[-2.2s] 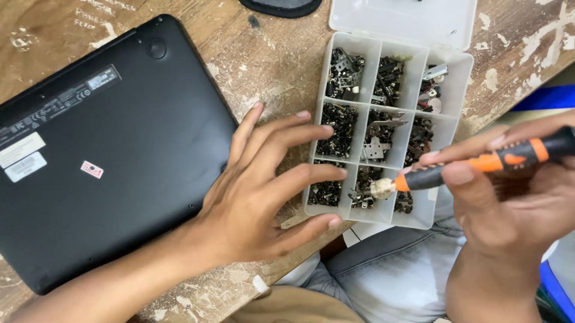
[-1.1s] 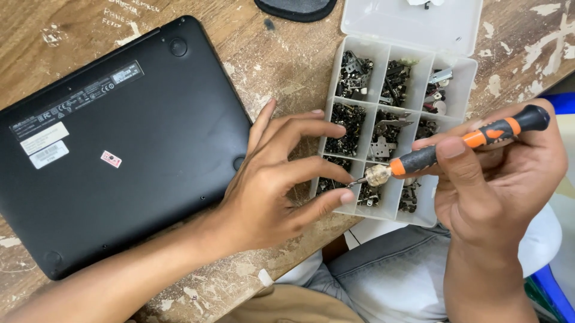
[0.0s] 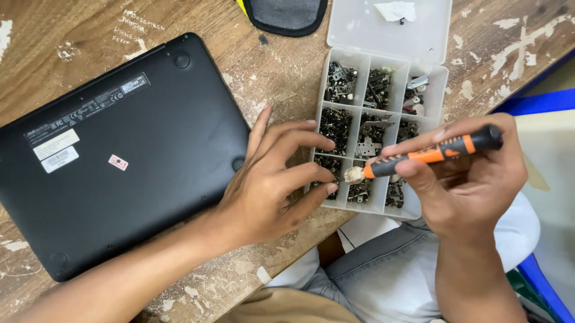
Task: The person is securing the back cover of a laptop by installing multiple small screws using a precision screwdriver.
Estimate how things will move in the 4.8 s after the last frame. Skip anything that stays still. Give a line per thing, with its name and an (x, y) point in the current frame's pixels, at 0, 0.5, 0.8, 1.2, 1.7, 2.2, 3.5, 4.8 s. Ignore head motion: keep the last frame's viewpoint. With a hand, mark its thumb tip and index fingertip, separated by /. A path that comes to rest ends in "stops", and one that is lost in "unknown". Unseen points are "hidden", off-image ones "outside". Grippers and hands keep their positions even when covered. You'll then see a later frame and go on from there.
orange and black precision screwdriver: (426, 156) (378, 193) (246, 205) (197, 200) (173, 180) (154, 89) (133, 97) hidden
left hand: (333, 188)/(327, 184) (297, 231)/(291, 185) (161, 193)/(170, 186) (201, 224)/(205, 178) (189, 207)/(195, 163) (177, 161)/(176, 103) (118, 132)/(94, 78) (38, 74)/(76, 77)
right hand: (400, 159)/(443, 141) (357, 190)/(439, 165) (245, 212)/(255, 181) (204, 198)/(190, 178) (174, 183)/(156, 145) (157, 97)/(118, 29) (140, 112)/(168, 95) (169, 104)/(159, 72)

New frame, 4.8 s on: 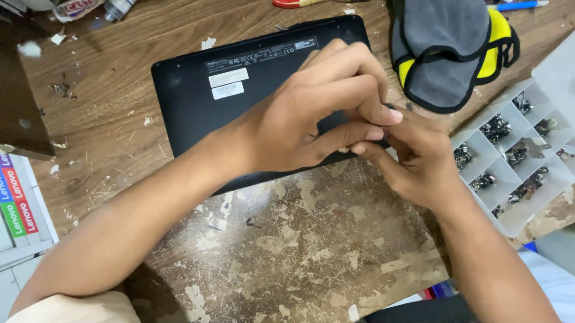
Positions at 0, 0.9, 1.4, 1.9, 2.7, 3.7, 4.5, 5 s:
orange and black precision screwdriver: hidden (464, 183) (404, 242) (562, 213) (495, 244) (483, 232) (530, 207) (519, 199)
clear plastic screw organizer box: (521, 148) (534, 141) (457, 189) (453, 192) stops
left hand: (382, 127)/(375, 127) (350, 110)/(358, 119) (347, 116)/(355, 122) (346, 158)/(353, 166) (357, 188)/(377, 197) (352, 186)/(371, 196) (428, 260)/(450, 216) (423, 253)/(446, 209)
right hand: (355, 145)/(357, 118) (463, 190)/(461, 174) (401, 244)/(383, 219) (538, 211)/(535, 202) (470, 251)/(484, 241) (461, 239)/(477, 226) (529, 210)/(565, 185) (518, 196)/(554, 172)

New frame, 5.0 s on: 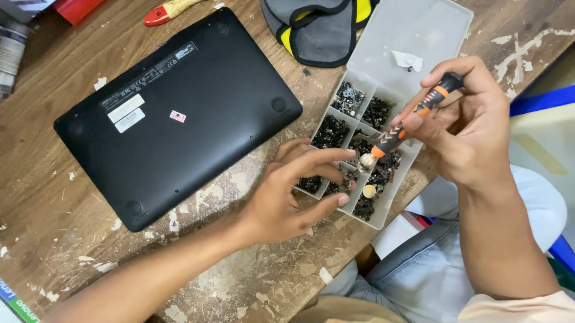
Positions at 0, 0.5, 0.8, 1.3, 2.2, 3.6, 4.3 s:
orange and black precision screwdriver: (410, 121) (403, 126) (449, 109) (459, 98) (452, 98) (401, 144) (433, 146)
clear plastic screw organizer box: (368, 136) (368, 136) (368, 136) (368, 136) (367, 158) (365, 168) (365, 168)
left hand: (348, 201)/(350, 155) (347, 197)/(349, 157) (336, 187)/(340, 162) (324, 180)/(320, 181) (300, 189)/(327, 171) (336, 185)/(334, 170) (292, 202)/(298, 200)
right hand: (404, 119)/(430, 85) (396, 125)/(420, 93) (456, 92)/(482, 72) (440, 95)/(461, 73) (461, 100)/(452, 90) (375, 166)/(385, 146) (393, 165)/(408, 145)

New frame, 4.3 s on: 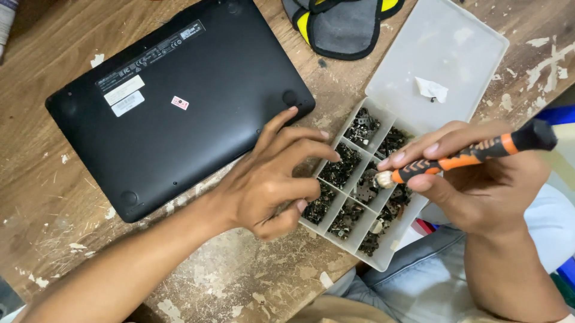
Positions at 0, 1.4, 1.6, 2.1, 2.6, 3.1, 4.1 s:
orange and black precision screwdriver: (460, 159) (409, 163) (408, 163) (410, 161) (414, 158) (445, 158) (345, 170)
left hand: (297, 205)/(303, 202) (329, 210)/(333, 195) (333, 204)/(331, 194) (338, 207)/(331, 194) (339, 203)/(330, 198) (341, 212)/(342, 210) (196, 186)/(208, 180)
right hand: (412, 176)/(431, 155) (375, 182)/(390, 163) (374, 181)/(388, 163) (376, 181)/(393, 162) (377, 177)/(392, 158) (402, 176)/(425, 154) (327, 178)/(332, 165)

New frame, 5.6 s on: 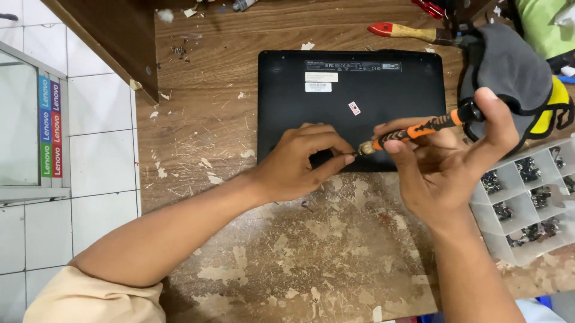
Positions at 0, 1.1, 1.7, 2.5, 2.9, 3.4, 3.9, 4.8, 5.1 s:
orange and black precision screwdriver: (418, 130) (346, 142) (343, 146) (329, 159) (334, 144) hidden hidden (257, 91) (244, 77)
tiny screw: (354, 156) (312, 163) hidden hidden hidden hidden hidden hidden hidden
left hand: (352, 159)/(353, 159) (308, 110)/(324, 111) (328, 139)/(333, 120) (351, 179)/(352, 150) (345, 155)/(347, 135) (343, 147)/(346, 135) (343, 147)/(338, 135) (290, 99)/(266, 64) (278, 92)/(256, 61)
right hand: (395, 137)/(470, 98) (334, 157)/(362, 121) (335, 160)/(352, 135) (322, 154)/(348, 158) (321, 146)/(339, 157) (312, 165)/(315, 132) (307, 175)/(322, 137) (430, 119)/(450, 93) (417, 121)/(453, 96)

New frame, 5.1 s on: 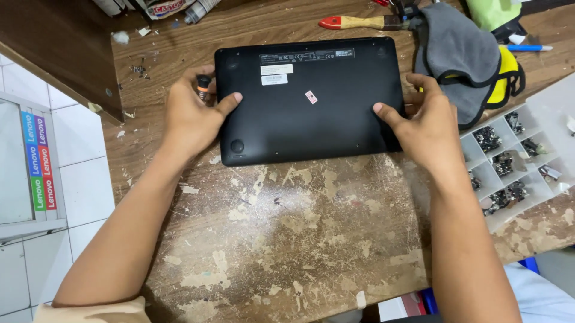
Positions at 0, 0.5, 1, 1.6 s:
orange and black precision screwdriver: (203, 88) (189, 87) (294, 182) outside
black laptop: (310, 100) (344, 111) (489, 189) (303, 310)
left hand: (238, 98)/(214, 71) (238, 86)/(223, 83) (337, 165)/(332, 161) outside/(221, 319)
right hand: (376, 107)/(407, 79) (437, 110)/(464, 80) (527, 181)/outside (159, 280)/(184, 229)

